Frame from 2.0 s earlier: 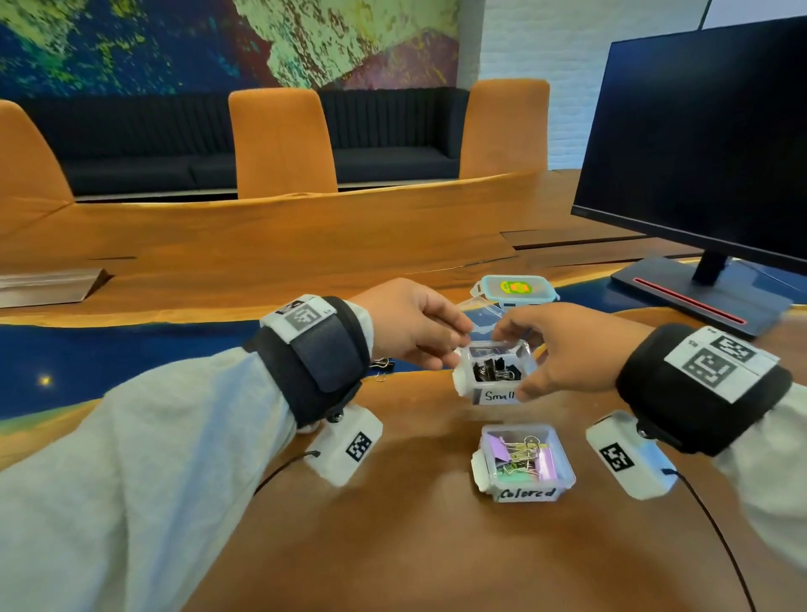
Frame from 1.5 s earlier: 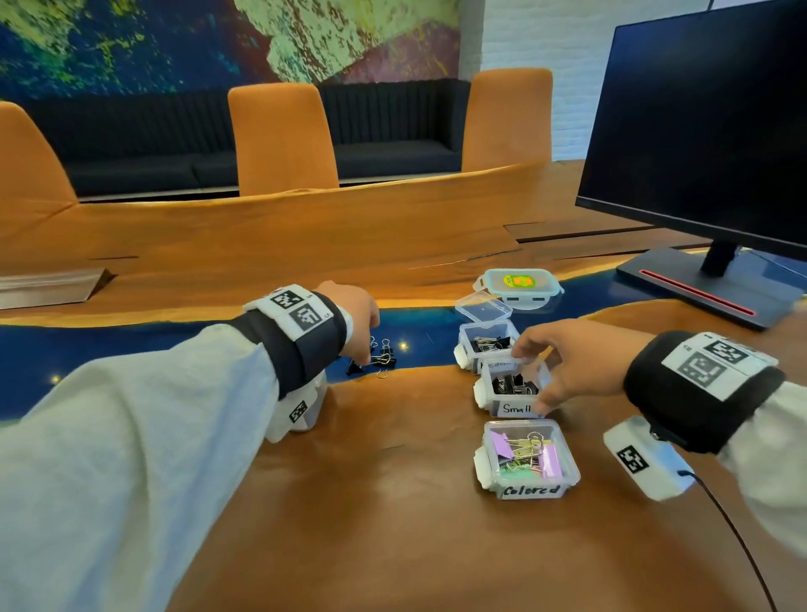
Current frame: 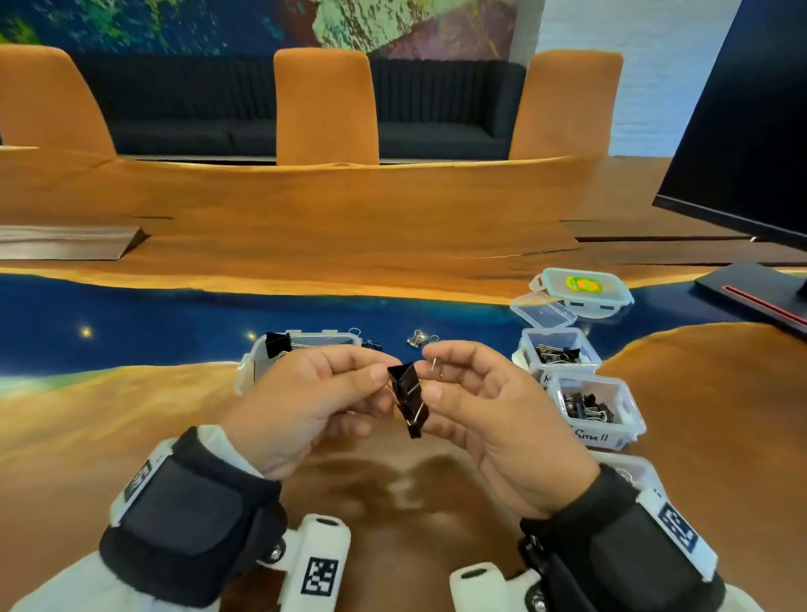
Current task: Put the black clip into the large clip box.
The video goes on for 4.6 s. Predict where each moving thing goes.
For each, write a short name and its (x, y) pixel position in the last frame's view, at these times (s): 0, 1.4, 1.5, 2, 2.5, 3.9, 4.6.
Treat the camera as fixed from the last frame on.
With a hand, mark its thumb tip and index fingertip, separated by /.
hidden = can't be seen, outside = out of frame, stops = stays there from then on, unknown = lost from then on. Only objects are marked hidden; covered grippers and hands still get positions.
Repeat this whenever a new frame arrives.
clear box labeled LARGE: (293, 353) (293, 353) (293, 353) (293, 353) (293, 353) (352, 439) (356, 440)
large black binder clip: (407, 396) (419, 385) (416, 387) (380, 384) (200, 292) (353, 401) (333, 393)
left hand: (379, 373)/(396, 371) (353, 331)/(411, 398) (380, 354)/(413, 384) (406, 413)/(414, 381) (242, 293)/(230, 251) (345, 382)/(362, 368) (339, 385)/(335, 380)
right hand: (419, 399)/(425, 352) (455, 380)/(457, 370) (458, 381)/(456, 369) (461, 378)/(441, 369) (384, 363)/(355, 362) (406, 443)/(398, 420) (410, 444)/(403, 423)

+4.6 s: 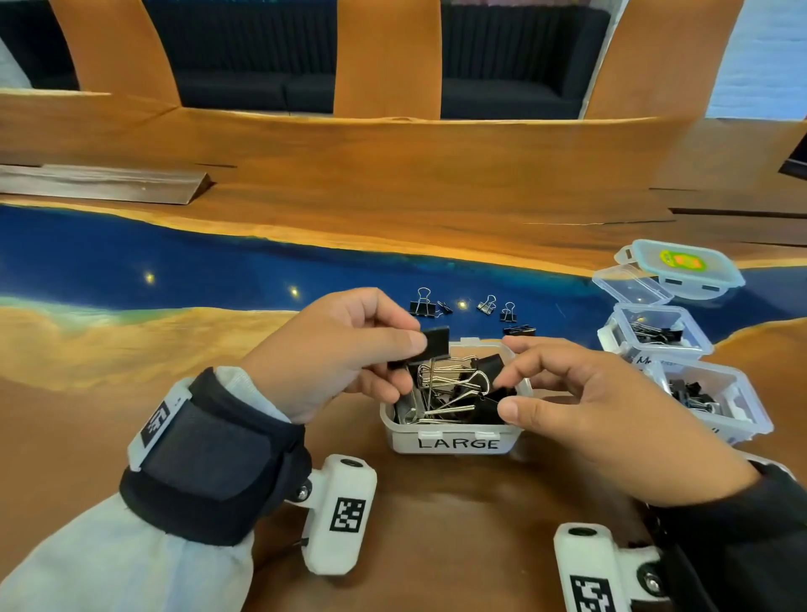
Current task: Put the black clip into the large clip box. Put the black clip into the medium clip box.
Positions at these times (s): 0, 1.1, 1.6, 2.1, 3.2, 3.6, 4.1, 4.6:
clear box labeled LARGE: (454, 403) (452, 403) (446, 413) (450, 414) (556, 272) (589, 277) (574, 276) (574, 276)
large black binder clip: (425, 350) (420, 370) (402, 401) (406, 401) hidden hidden hidden hidden
left hand: (425, 342)/(418, 337) (415, 356)/(416, 346) (411, 358)/(403, 369) (430, 352)/(422, 310) (549, 285)/(544, 229) (591, 295)/(573, 238) (471, 286)/(452, 260) (424, 306)/(418, 299)
right hand: (498, 414)/(493, 391) (493, 412)/(490, 392) (491, 417)/(487, 397) (492, 402)/(488, 378) (590, 310)/(599, 333) (585, 313)/(591, 334) (583, 312)/(587, 332) (576, 316)/(577, 336)

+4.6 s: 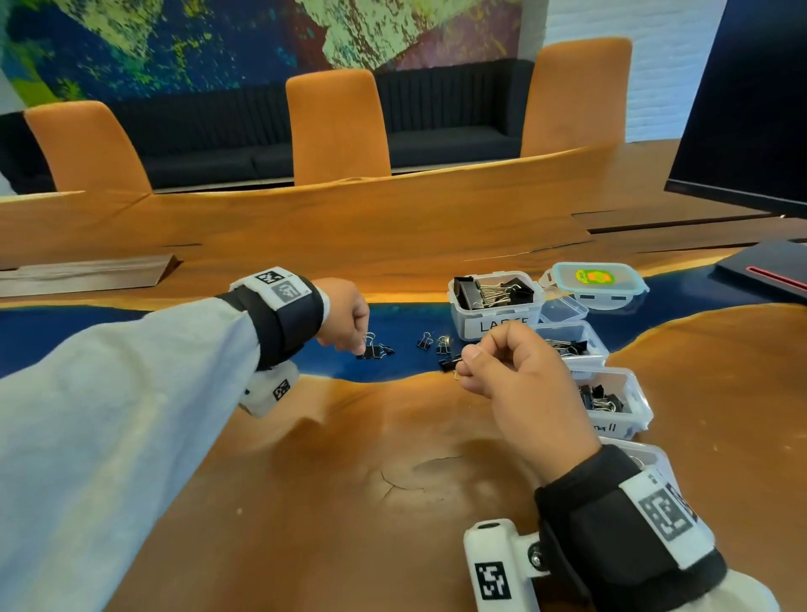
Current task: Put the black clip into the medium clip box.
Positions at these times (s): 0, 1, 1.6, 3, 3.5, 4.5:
clear box labeled Medium: (574, 346) (574, 346) (574, 346) (560, 347) (552, 319) (419, 374)
medium black binder clip: (369, 348) (395, 406) (406, 392) (379, 363) (377, 362) (345, 339)
left hand: (365, 351)/(358, 346) (389, 395)/(391, 402) (385, 386)/(398, 383) (364, 368)/(379, 357) (361, 366)/(375, 355) (351, 362)/(355, 318)
right hand: (468, 345)/(473, 362) (406, 421)/(402, 416) (422, 396)/(406, 396) (594, 360)/(545, 323) (559, 333)/(535, 289) (413, 420)/(411, 322)

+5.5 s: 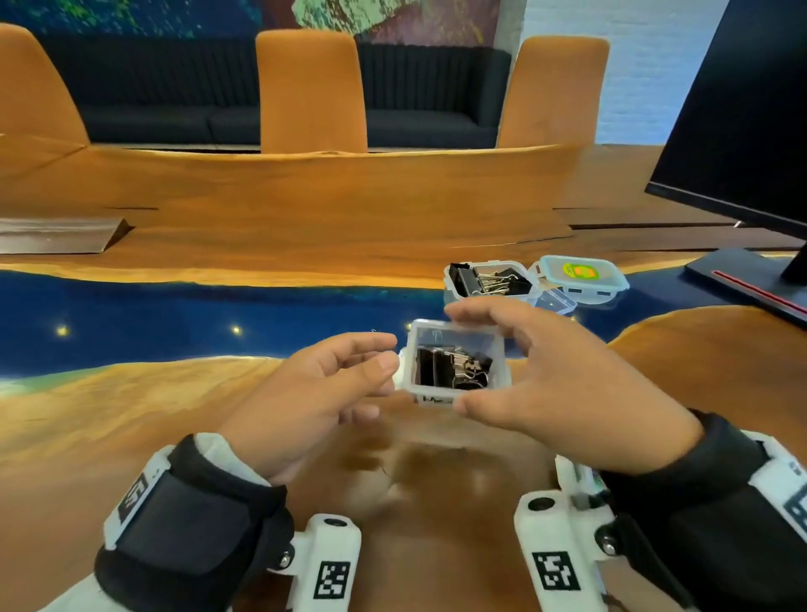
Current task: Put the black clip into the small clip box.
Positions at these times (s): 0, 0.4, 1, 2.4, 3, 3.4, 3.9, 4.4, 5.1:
clear box labeled Medium: (454, 363) (582, 306) (549, 348) stops
small black binder clip: (376, 337) (376, 337) (376, 337) (391, 371) (386, 355) (384, 373) (390, 382) (393, 374) (399, 378)
left hand: (400, 364)/(399, 345) (390, 363)/(390, 351) (333, 319)/(349, 331) (377, 377)/(390, 366) (371, 350)/(386, 352) (378, 356)/(392, 361) (378, 373)/(387, 379) (378, 367)/(387, 377) (385, 371)/(397, 381)
right hand: (451, 407)/(440, 307) (599, 326)/(572, 270) (521, 316)/(502, 298) (391, 367)/(398, 373) (386, 367)/(391, 358) (389, 364)/(389, 358) (393, 360)/(400, 364) (404, 332)/(427, 327) (603, 416)/(575, 368)

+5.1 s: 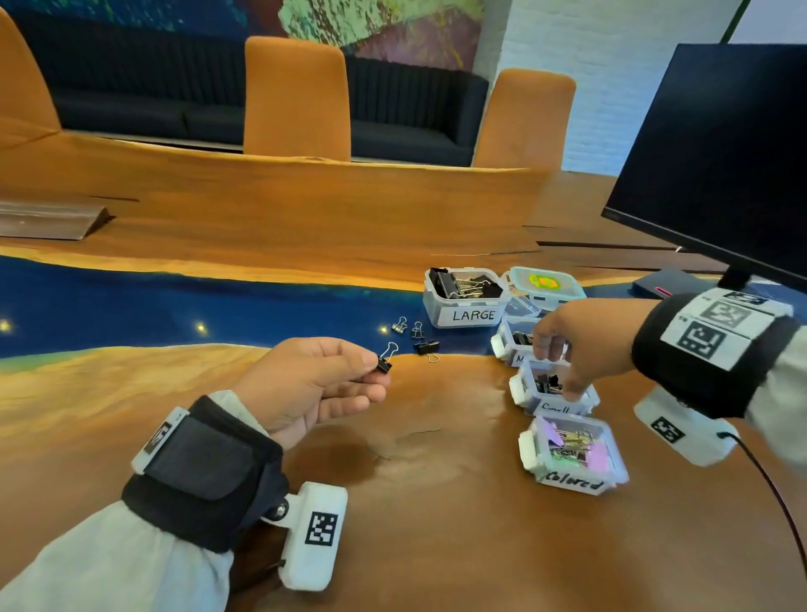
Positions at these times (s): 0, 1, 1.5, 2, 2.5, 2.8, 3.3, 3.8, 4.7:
clear box labeled Small: (552, 390) (464, 380) (538, 358) (548, 373) stops
small black binder clip: (385, 363) (466, 364) hidden hidden hidden hidden hidden hidden hidden
small black binder clip: (400, 326) (400, 326) (400, 326) (400, 326) (400, 326) (397, 329) (360, 337) (371, 346) (378, 350)
left hand: (374, 355)/(383, 365) (462, 354)/(459, 357) (392, 325)/(386, 329) (351, 314)/(345, 320) (319, 319)/(321, 327) (321, 318)/(322, 327) (352, 334)/(374, 319) (365, 340)/(362, 341) (368, 346)/(373, 347)
right hand: (558, 402)/(536, 362) (471, 402)/(451, 324) (549, 387)/(529, 324) (506, 358)/(498, 330) (407, 307)/(413, 309) (405, 316)/(405, 321) (363, 329)/(367, 333) (384, 342)/(389, 355) (391, 326)/(399, 352)

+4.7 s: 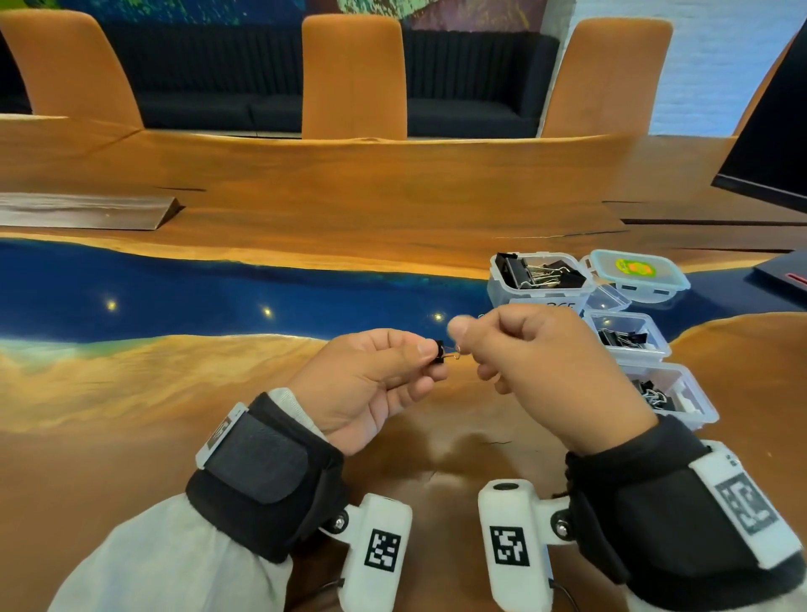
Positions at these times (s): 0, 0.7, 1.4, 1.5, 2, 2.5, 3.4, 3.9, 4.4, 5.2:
clear box labeled Small: (668, 394) (668, 394) (668, 394) (668, 394) (646, 397) (604, 381) (665, 397) hidden hidden hidden
small black binder clip: (440, 352) (453, 365) (445, 353) (448, 352) (447, 354) (520, 370) hidden hidden hidden hidden
small black binder clip: (481, 326) (481, 326) (481, 326) (481, 326) (481, 326) (481, 326) (481, 326) (481, 326) (467, 331) (439, 341)
left hand: (428, 347)/(434, 347) (434, 347)/(443, 359) (427, 349)/(430, 336) (427, 351)/(432, 336) (429, 359)/(437, 337) (504, 358)/(505, 339) (427, 324)/(443, 320) (393, 321)/(402, 326) (384, 317)/(394, 323) (427, 349)/(433, 343)
right hand: (456, 324)/(464, 355) (451, 343)/(454, 365) (530, 326)/(530, 306) (585, 359)/(575, 330) (673, 429)/(634, 355) (610, 419)/(599, 344) (672, 423)/(648, 355) (500, 304)/(505, 306) (470, 307)/(473, 300) (444, 334)/(441, 328)

